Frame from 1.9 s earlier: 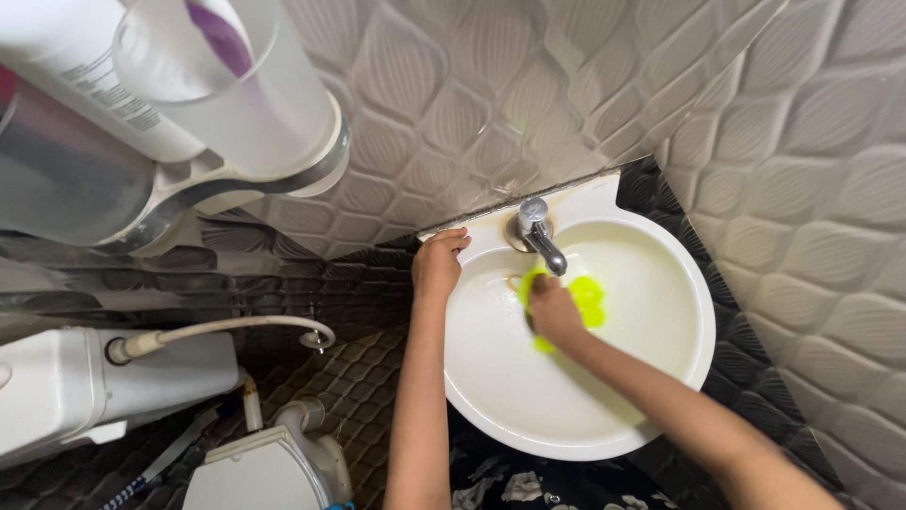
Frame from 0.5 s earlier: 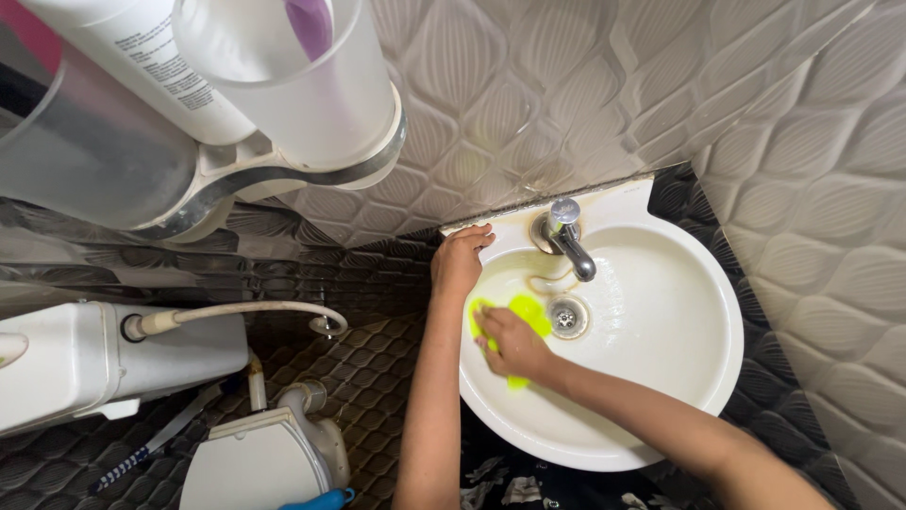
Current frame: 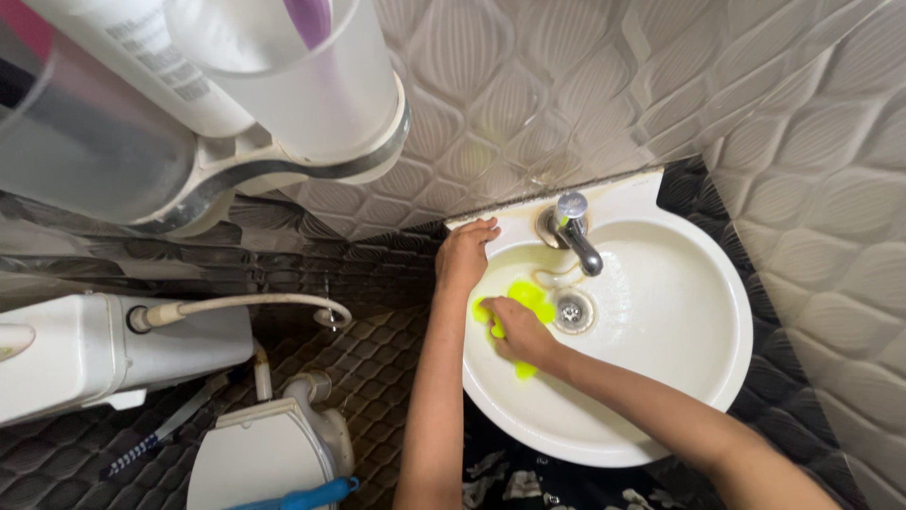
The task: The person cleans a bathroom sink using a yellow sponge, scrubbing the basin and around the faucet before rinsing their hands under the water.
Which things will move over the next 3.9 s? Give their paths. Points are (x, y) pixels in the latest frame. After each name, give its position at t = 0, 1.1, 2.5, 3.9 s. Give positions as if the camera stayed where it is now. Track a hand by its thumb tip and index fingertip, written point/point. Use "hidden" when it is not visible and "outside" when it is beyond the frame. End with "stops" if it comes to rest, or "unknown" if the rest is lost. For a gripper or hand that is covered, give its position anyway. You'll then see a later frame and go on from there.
neon yellow cleaning cloth: (520, 312) (542, 313) (625, 299) (534, 304)
left hand: (483, 240)/(498, 232) (481, 257)/(498, 242) (465, 294)/(449, 287) (460, 297)/(453, 298)
right hand: (503, 329)/(493, 311) (514, 330)/(498, 303) (573, 325)/(576, 281) (509, 341)/(497, 313)

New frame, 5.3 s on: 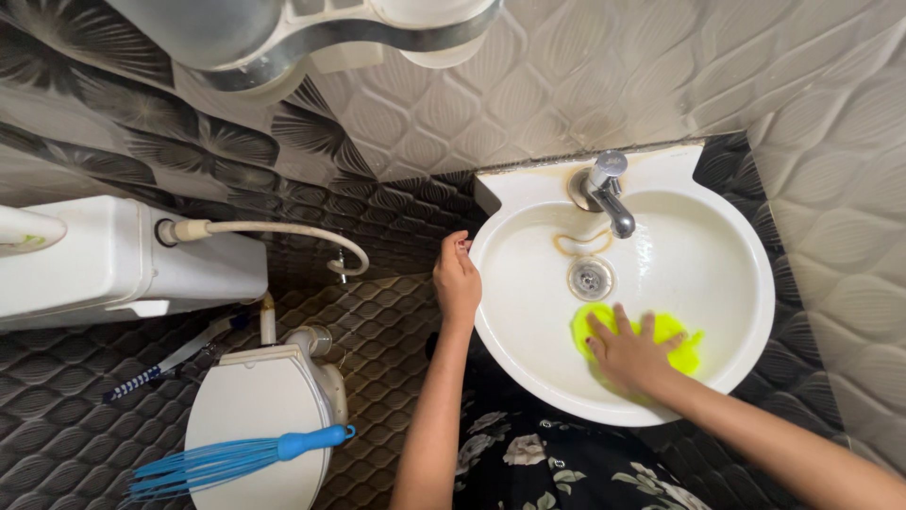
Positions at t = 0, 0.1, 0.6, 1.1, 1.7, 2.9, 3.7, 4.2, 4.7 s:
neon yellow cleaning cloth: (634, 337) (635, 347) (488, 276) (533, 214) (520, 322) (497, 253) (508, 297) (553, 261) (551, 250)
left hand: (460, 244)/(463, 233) (460, 243)/(464, 234) (446, 239)/(454, 227) (462, 246)/(460, 226) (481, 344)/(472, 314) (462, 283)/(457, 264) (473, 330)/(468, 318) (498, 248)/(492, 223) (484, 223)/(523, 199)
right hand: (591, 342)/(591, 315) (590, 358)/(591, 333) (469, 298)/(464, 264) (501, 225)/(493, 203) (504, 370)/(492, 361) (482, 279)/(469, 270) (489, 337)/(478, 331) (557, 226)/(543, 213) (579, 221)/(569, 200)

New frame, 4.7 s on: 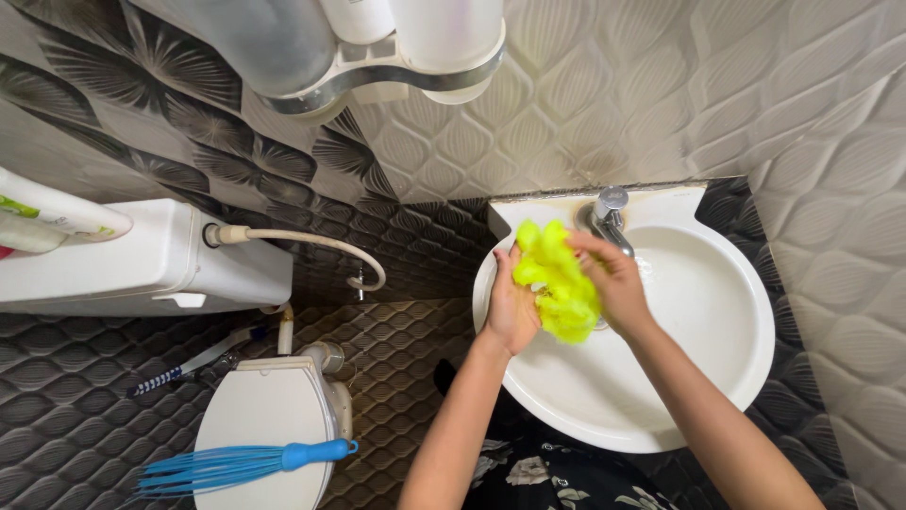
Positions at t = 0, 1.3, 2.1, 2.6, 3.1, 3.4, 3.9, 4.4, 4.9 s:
neon yellow cleaning cloth: (556, 280) (554, 270) (515, 231) (537, 208) (555, 210) (540, 220) (552, 215) (552, 215) (580, 249)
left hand: (496, 251)/(533, 232) (552, 277)/(550, 270) (507, 261)/(501, 240) (484, 269)/(486, 256) (493, 275)/(497, 264) (495, 278)/(497, 266) (500, 284)/(500, 272) stops
right hand: (584, 256)/(576, 236) (571, 282)/(580, 262) (536, 252)/(510, 224) (534, 230)/(533, 204) (548, 226)/(544, 219) (535, 244)/(524, 227) (547, 240)/(539, 223) (548, 238)/(544, 216) (594, 273)/(573, 245)

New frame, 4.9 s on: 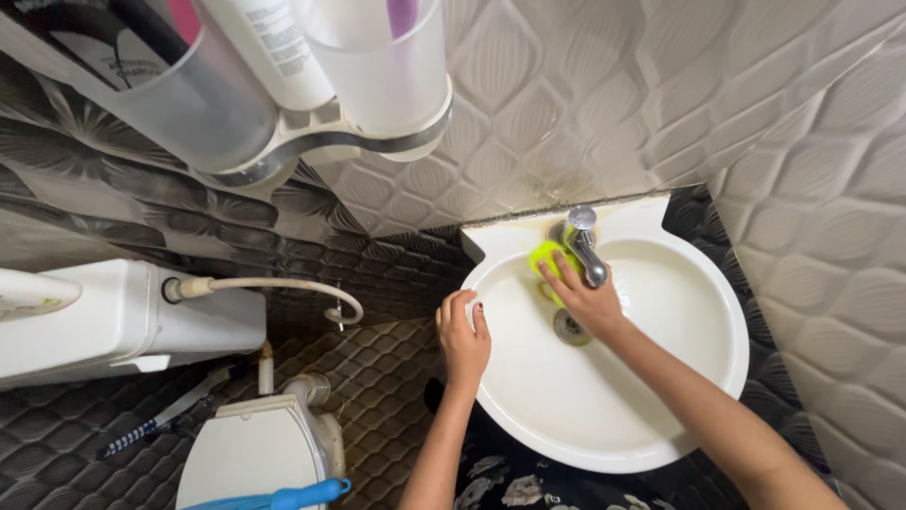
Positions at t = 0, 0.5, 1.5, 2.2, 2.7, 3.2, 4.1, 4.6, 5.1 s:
neon yellow cleaning cloth: (551, 264) (537, 256) (657, 235) (613, 233) (622, 233) (629, 231) (632, 246) (630, 245) (630, 238)
left hand: (477, 306)/(473, 293) (479, 303)/(472, 289) (496, 305)/(482, 275) (505, 309)/(480, 273) stops
right hand: (567, 286)/(544, 261) (548, 289)/(530, 268) (651, 261)/(651, 222) (600, 251)/(596, 228) (609, 247)/(593, 229) (602, 240)/(592, 226) (612, 260)/(601, 243) (610, 256)/(598, 239) (605, 248)/(595, 233)

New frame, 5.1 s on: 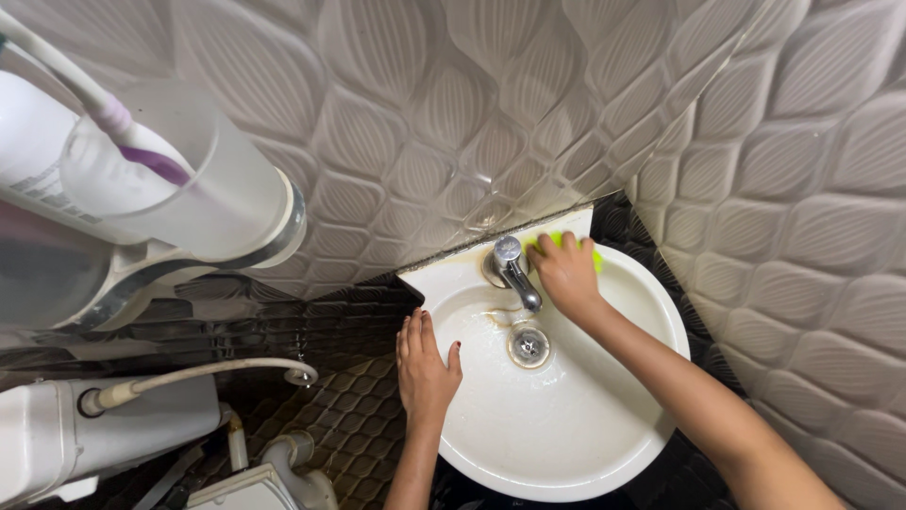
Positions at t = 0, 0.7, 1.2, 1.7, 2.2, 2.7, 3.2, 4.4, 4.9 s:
neon yellow cleaning cloth: (562, 246) (559, 247) (565, 259) (570, 264) (559, 278) (583, 291) (525, 248) (553, 285) (548, 298)
right hand: (541, 262)/(528, 248) (534, 267)/(527, 255) (541, 277)/(532, 264) (540, 279)/(538, 270) (549, 303)/(538, 283) (584, 286)/(571, 254) (530, 268)/(517, 241) (553, 280)/(533, 267) (543, 285)/(533, 268)

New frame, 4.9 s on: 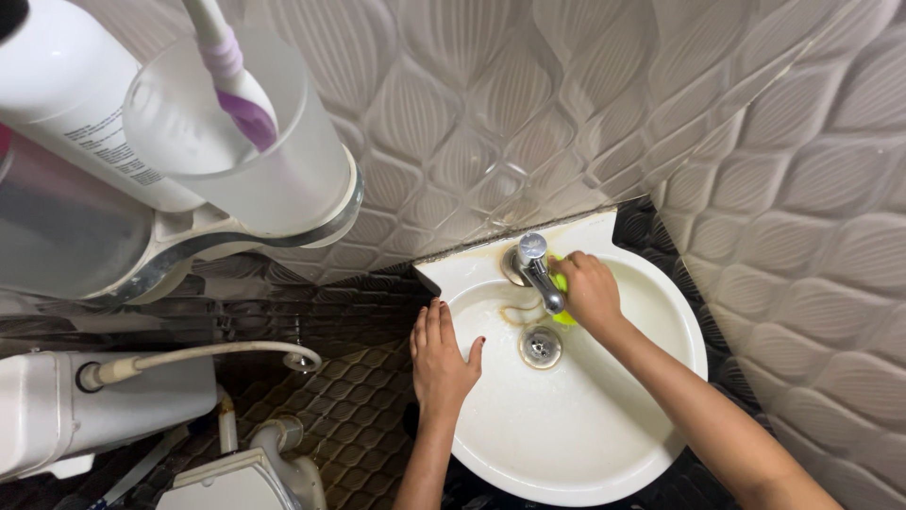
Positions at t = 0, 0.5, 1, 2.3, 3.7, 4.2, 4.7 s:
neon yellow cleaning cloth: (563, 295) (562, 311) (608, 241) (628, 285) (573, 257) (564, 261) (563, 259)
right hand: (560, 281)/(551, 262) (562, 304)/(553, 277) (624, 239)/(619, 214) (635, 270)/(643, 252) (570, 242)/(562, 228) (563, 254)/(555, 238) (562, 259)/(553, 241)

